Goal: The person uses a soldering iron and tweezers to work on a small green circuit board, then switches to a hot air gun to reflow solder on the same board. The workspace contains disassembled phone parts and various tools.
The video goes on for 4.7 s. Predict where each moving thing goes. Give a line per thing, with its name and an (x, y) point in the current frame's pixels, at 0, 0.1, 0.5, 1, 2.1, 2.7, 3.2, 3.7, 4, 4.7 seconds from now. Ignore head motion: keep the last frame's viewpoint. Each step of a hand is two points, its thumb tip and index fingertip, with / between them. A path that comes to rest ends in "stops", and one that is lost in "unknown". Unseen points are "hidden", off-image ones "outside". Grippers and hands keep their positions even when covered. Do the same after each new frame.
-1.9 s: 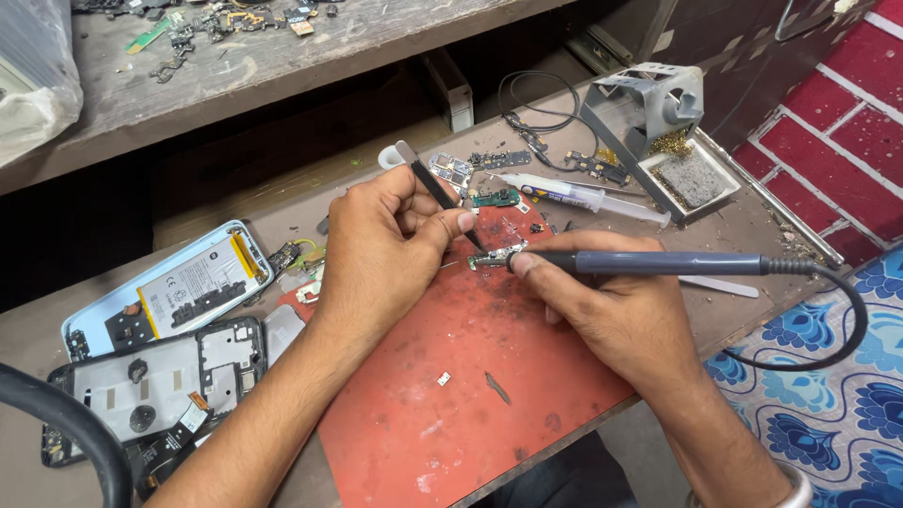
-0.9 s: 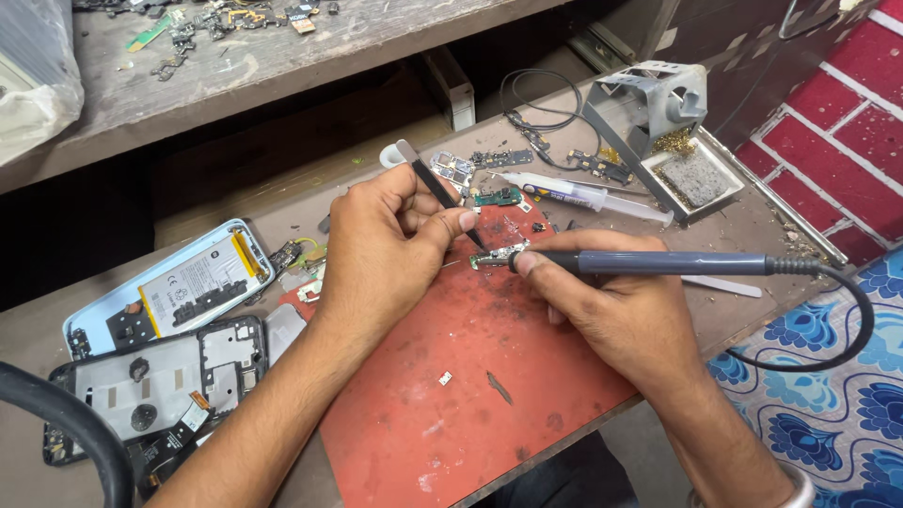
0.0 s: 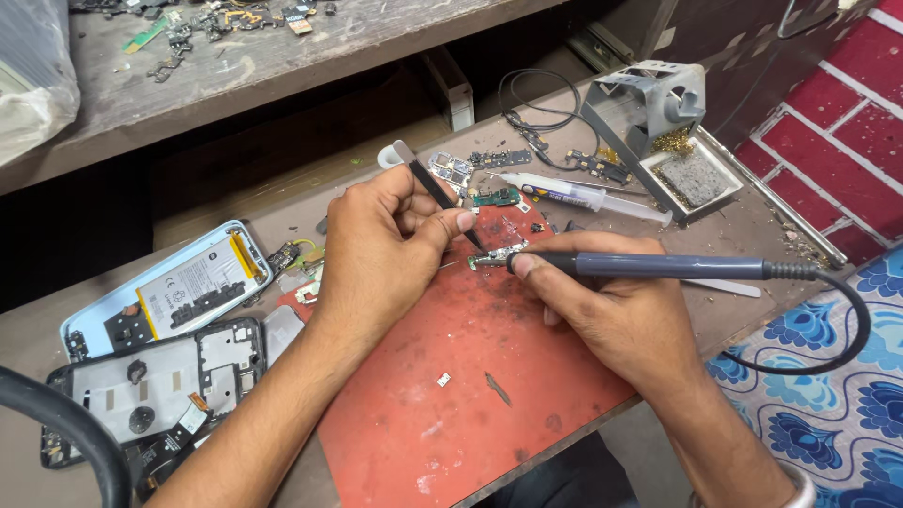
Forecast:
right hand: (524, 264)/(519, 260) (525, 262)/(520, 258) (522, 267)/(520, 247) (528, 271)/(522, 242) (528, 266)/(525, 247) stops

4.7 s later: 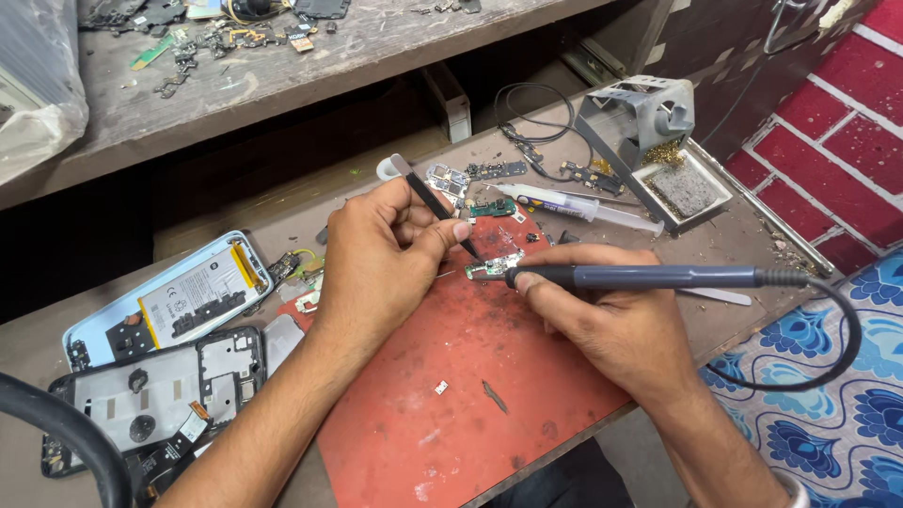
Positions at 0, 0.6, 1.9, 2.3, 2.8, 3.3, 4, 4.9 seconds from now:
blue-grey soldering iron: (641, 277) (658, 271) (657, 268) (656, 268) (650, 274) (650, 274) (755, 252) (852, 137)
black tweezers with silver end: (433, 205) (430, 204) (430, 203) (429, 203) (430, 204) (428, 205) (455, 181) (677, 73)
left hand: (459, 227)/(436, 237) (458, 226)/(421, 241) (457, 227)/(425, 241) (456, 228)/(429, 238) (457, 227)/(425, 241) (455, 227)/(432, 238) (482, 200)/(468, 186) (674, 94)/(674, 69)
right hand: (527, 282)/(522, 264) (542, 271)/(535, 257) (538, 273)/(536, 263) (538, 271)/(536, 262) (535, 273)/(532, 258) (535, 273)/(532, 259) (714, 229)/(672, 230) (741, 134)/(743, 124)

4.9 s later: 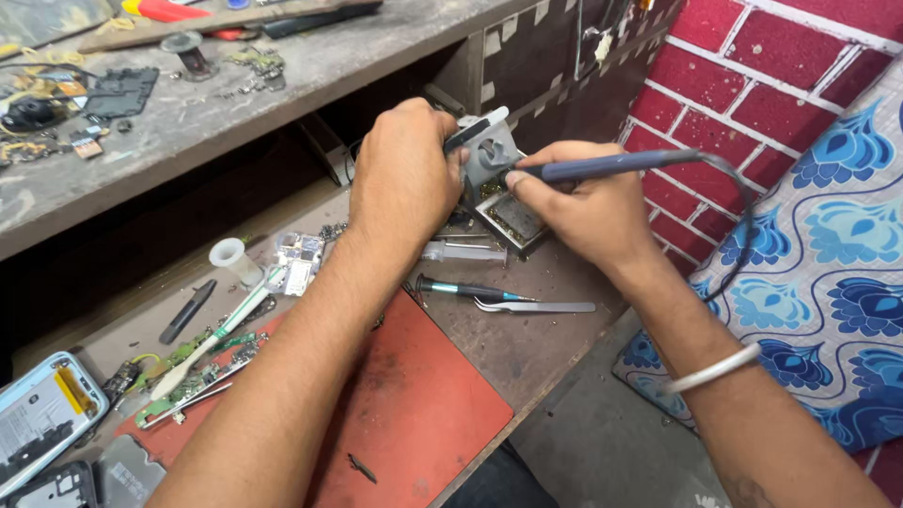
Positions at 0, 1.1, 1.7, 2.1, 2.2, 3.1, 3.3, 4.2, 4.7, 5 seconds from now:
blue-grey soldering iron: (593, 167) (582, 179) (575, 184) (578, 175) (577, 179) (589, 162) (590, 173) (601, 170) (596, 179) (576, 187)
left hand: (460, 154)/(456, 134) (456, 172)/(446, 155) (465, 163)/(455, 136) (465, 160)/(456, 139) (468, 160)/(454, 138) (463, 165)/(453, 141) (466, 166)/(454, 139) (462, 169)/(450, 152) stops
right hand: (516, 178)/(519, 169) (513, 179)/(515, 173) (511, 185)/(517, 181) (504, 179)/(509, 177) (508, 177)/(515, 178) (516, 175)/(516, 183) (515, 181)/(515, 190) (525, 172)/(526, 187) (515, 180)/(516, 184) (509, 182)/(514, 179)

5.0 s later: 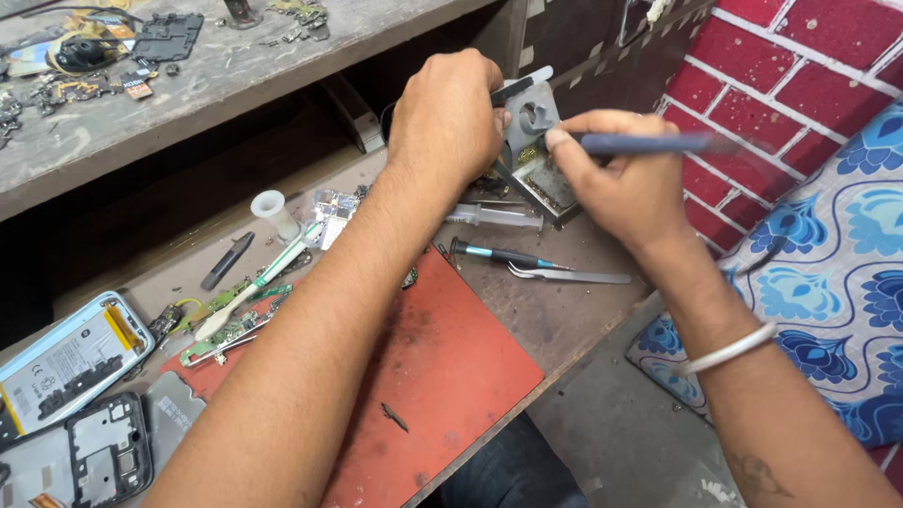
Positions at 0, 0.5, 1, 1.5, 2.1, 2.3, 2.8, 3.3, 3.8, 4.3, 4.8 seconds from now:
blue-grey soldering iron: (628, 143) (645, 136) (629, 156) (713, 166) (625, 234) (543, 262) (512, 276) (509, 278) (501, 283) stops
black tweezers with silver end: (502, 95) (506, 92) (503, 93) (498, 99) (287, 156) (242, 208) (290, 244) (298, 247) stops
left hand: (505, 122)/(494, 97) (509, 121)/(500, 96) (506, 119)/(498, 94) (501, 122)/(490, 102) (302, 169)/(316, 154) (287, 229)/(267, 195) (333, 271)/(323, 270) (335, 275)/(321, 279) stops
right hand: (555, 134)/(559, 131) (561, 135)/(559, 142) (557, 141)/(560, 140) (645, 144)/(629, 132) (566, 216)/(547, 220) (461, 269)/(452, 252) (415, 282)/(412, 269) (414, 289)/(411, 274) (407, 292)/(406, 274) stops

